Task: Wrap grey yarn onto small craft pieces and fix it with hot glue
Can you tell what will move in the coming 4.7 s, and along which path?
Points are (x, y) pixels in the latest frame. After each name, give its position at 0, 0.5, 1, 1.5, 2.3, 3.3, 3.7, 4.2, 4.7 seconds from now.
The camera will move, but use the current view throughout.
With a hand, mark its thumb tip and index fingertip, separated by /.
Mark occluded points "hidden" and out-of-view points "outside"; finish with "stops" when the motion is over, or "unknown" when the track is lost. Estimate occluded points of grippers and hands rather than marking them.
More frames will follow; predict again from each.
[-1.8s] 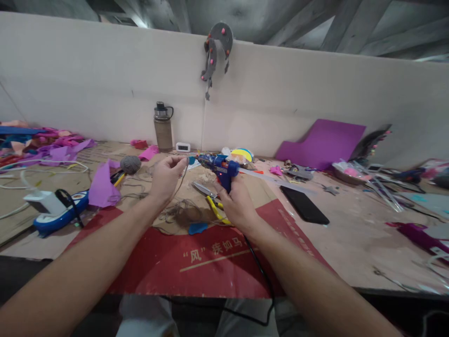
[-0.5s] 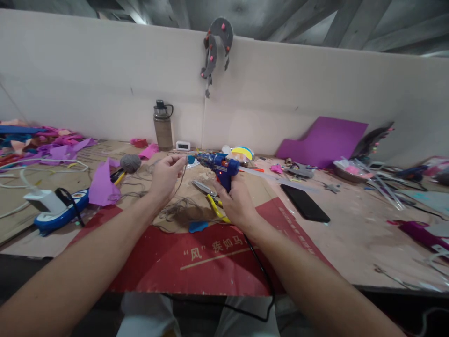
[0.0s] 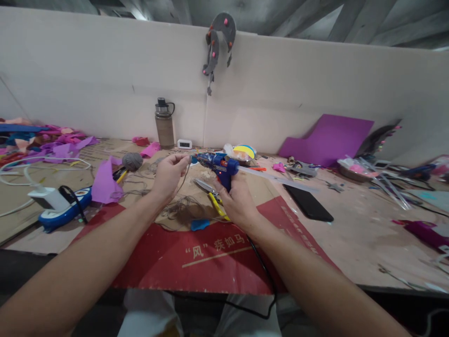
blue hot glue gun: (222, 166) (225, 166) (226, 166) (237, 159) (243, 179) stops
small blue craft piece with grey yarn: (194, 159) (193, 159) (193, 158) (192, 158) (193, 163) (199, 163) (200, 164) (202, 165) (204, 165)
left hand: (192, 157)/(190, 160) (191, 156)/(189, 159) (191, 156)/(189, 159) (190, 155)/(187, 160) (190, 161)/(192, 160) (198, 160)/(194, 161) (198, 160)/(194, 161) (200, 161)/(197, 160) (203, 165)/(201, 162)
right hand: (216, 180)/(217, 170) (217, 179)/(218, 172) (218, 178)/(219, 173) (228, 168)/(229, 165) (200, 159)/(207, 161) (205, 163)/(206, 170) (207, 162)/(209, 169) stops

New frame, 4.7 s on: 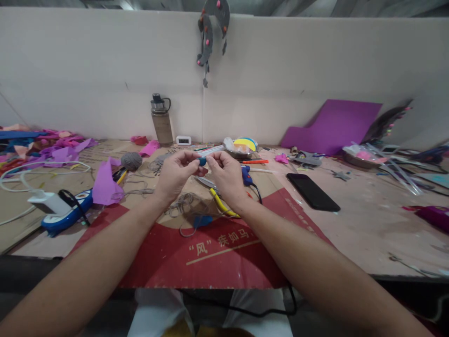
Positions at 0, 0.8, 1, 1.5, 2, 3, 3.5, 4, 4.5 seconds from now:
left hand: (202, 161)/(200, 158) (203, 161)/(200, 163) (201, 158)/(201, 162) (205, 162)/(203, 165) (206, 161)/(206, 164) (201, 165)/(201, 167) (205, 166)/(205, 167) (201, 163)/(200, 164) (200, 163)/(201, 164)
right hand: (208, 156)/(207, 162) (206, 159)/(207, 166) (209, 158)/(209, 164) (207, 160)/(209, 167) (209, 159)/(211, 166) (204, 164)/(203, 166) stops

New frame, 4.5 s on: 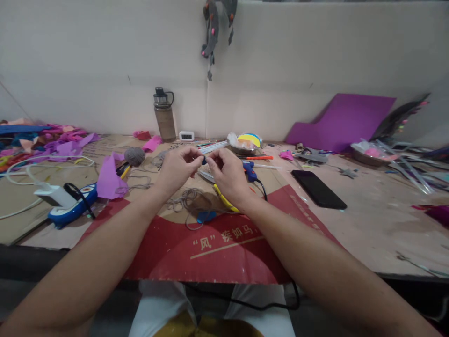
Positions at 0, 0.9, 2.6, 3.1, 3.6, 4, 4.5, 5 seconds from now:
blue hot glue gun: (249, 169) (249, 169) (249, 169) (245, 164) (256, 135) (243, 141) (230, 150) (230, 151)
small blue craft piece with grey yarn: (204, 160) (202, 158) (199, 152) (194, 146) (197, 148) stops
left hand: (204, 158)/(205, 159) (202, 154)/(201, 155) (199, 150)/(197, 149) (191, 144)/(190, 143) (195, 148)/(192, 148) stops
right hand: (208, 158)/(209, 163) (207, 156)/(208, 163) (194, 168)/(191, 171) (244, 161)/(250, 165) (256, 154)/(259, 149) (235, 156)/(235, 151) (224, 166)/(223, 153) (224, 167)/(224, 153)

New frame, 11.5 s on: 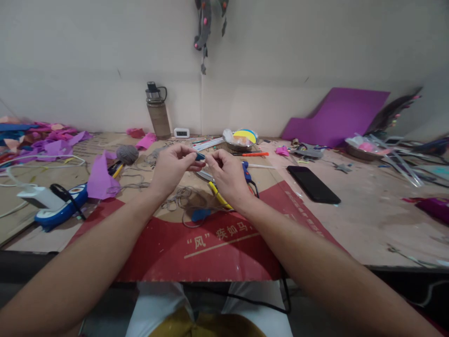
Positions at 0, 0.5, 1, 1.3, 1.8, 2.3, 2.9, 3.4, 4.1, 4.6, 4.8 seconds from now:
left hand: (200, 154)/(196, 154) (199, 153)/(196, 154) (200, 154)/(196, 155) (200, 153)/(197, 155) (201, 153)/(198, 154) (201, 153)/(198, 155) (201, 155)/(201, 157) (204, 154)/(201, 158) (203, 155)/(200, 159) (193, 151)/(194, 156) (191, 148)/(187, 160)

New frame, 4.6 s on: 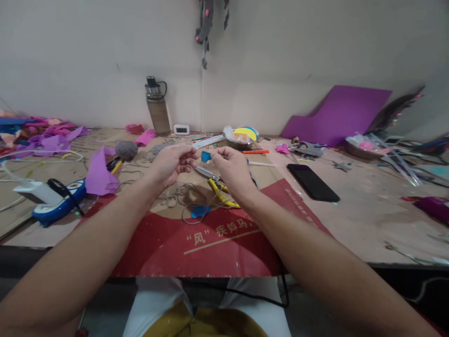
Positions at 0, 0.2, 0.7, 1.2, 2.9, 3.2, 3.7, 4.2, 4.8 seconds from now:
left hand: (193, 148)/(194, 152) (191, 144)/(187, 156) (203, 154)/(202, 156) (202, 154)/(200, 157) (202, 160)/(198, 163) (203, 162)/(199, 164) (205, 157)/(201, 164) (202, 161)/(205, 160) (199, 159)/(200, 161)

